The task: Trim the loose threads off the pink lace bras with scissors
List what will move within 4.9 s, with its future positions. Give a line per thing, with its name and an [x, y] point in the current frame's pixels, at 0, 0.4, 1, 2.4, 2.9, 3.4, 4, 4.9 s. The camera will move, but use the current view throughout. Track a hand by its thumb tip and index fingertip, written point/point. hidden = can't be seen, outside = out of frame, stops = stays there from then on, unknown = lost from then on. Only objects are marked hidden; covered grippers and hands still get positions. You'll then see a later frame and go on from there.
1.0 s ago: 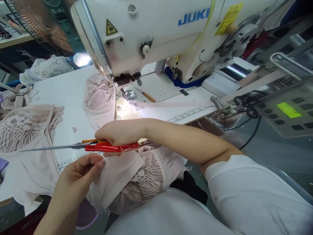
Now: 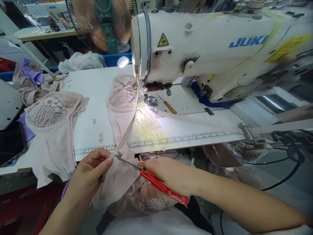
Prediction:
red and orange handled scissors: [143, 172] [135, 169] [137, 158] [158, 175] [166, 175] [172, 178] [185, 178] [179, 142]
pink lace bra: [128, 191] [126, 191] [140, 195] [132, 195] [133, 197] [137, 196] [134, 207] [156, 203]
left hand: [114, 158]/[109, 160] [114, 157]/[108, 161] [121, 168]/[120, 172] unknown
right hand: [147, 188]/[151, 182] [132, 192]/[146, 180] [135, 179]/[147, 167] [154, 185]/[164, 180] [162, 183]/[175, 177] [167, 187]/[174, 183] [172, 191]/[177, 187] [158, 160]/[165, 155]

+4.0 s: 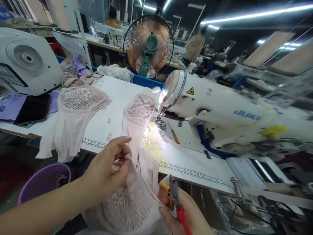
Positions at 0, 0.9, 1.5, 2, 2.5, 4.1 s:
red and orange handled scissors: [176, 201] [184, 164] [180, 160] [165, 175] [164, 179] [164, 179]
pink lace bra: [128, 206] [151, 208] [146, 203] [142, 197] [140, 199] [143, 199]
left hand: [124, 159]/[130, 142] [158, 178]/[155, 171] [161, 174]/[149, 180] [154, 164]/[144, 169] [153, 164]/[146, 171] [156, 167]/[144, 170]
right hand: [160, 209]/[166, 208] [163, 172]/[170, 170] [159, 168]/[168, 166] [168, 195]/[164, 186] [161, 195]/[171, 193] [159, 200]/[170, 192]

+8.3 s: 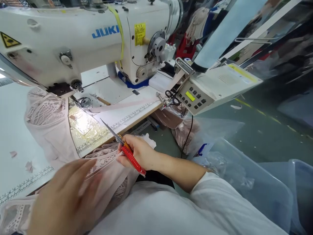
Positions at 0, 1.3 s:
red and orange handled scissors: [122, 144] [126, 152]
pink lace bra: [109, 176] [109, 164]
right hand: [115, 164]/[124, 152] [132, 156]/[131, 151]

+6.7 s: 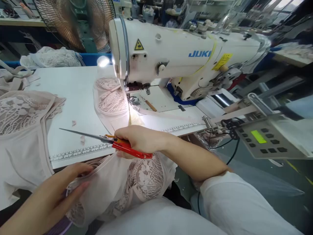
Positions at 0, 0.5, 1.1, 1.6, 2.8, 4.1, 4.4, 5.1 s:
red and orange handled scissors: [113, 142] [93, 145] [87, 149] [125, 152] [126, 162] [136, 163] [145, 162] [147, 125]
pink lace bra: [128, 181] [131, 176] [133, 176] [117, 185] [119, 196] [110, 193] [107, 193] [136, 188]
left hand: [89, 182]/[93, 168] [97, 164]/[93, 171] [98, 160]/[98, 159] [92, 159]/[91, 161] [109, 178]/[109, 167] unknown
right hand: [118, 156]/[126, 146] [108, 157]/[114, 147] [105, 152]/[110, 148] [126, 182]/[130, 167] [121, 181]/[131, 171] [137, 172]/[146, 163] [143, 173]/[148, 166] [127, 156]/[139, 140]

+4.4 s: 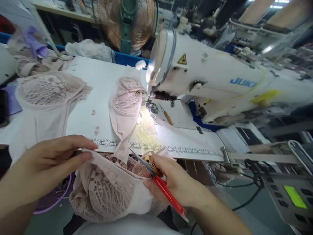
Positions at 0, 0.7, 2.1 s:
red and orange handled scissors: [153, 173] [175, 138] [157, 165]
pink lace bra: [110, 191] [146, 200] [129, 193]
left hand: [91, 152]/[89, 148] [146, 156]/[153, 135] [146, 156]/[138, 158]
right hand: [148, 184]/[155, 178] [147, 164]/[159, 150] [150, 179]/[163, 173]

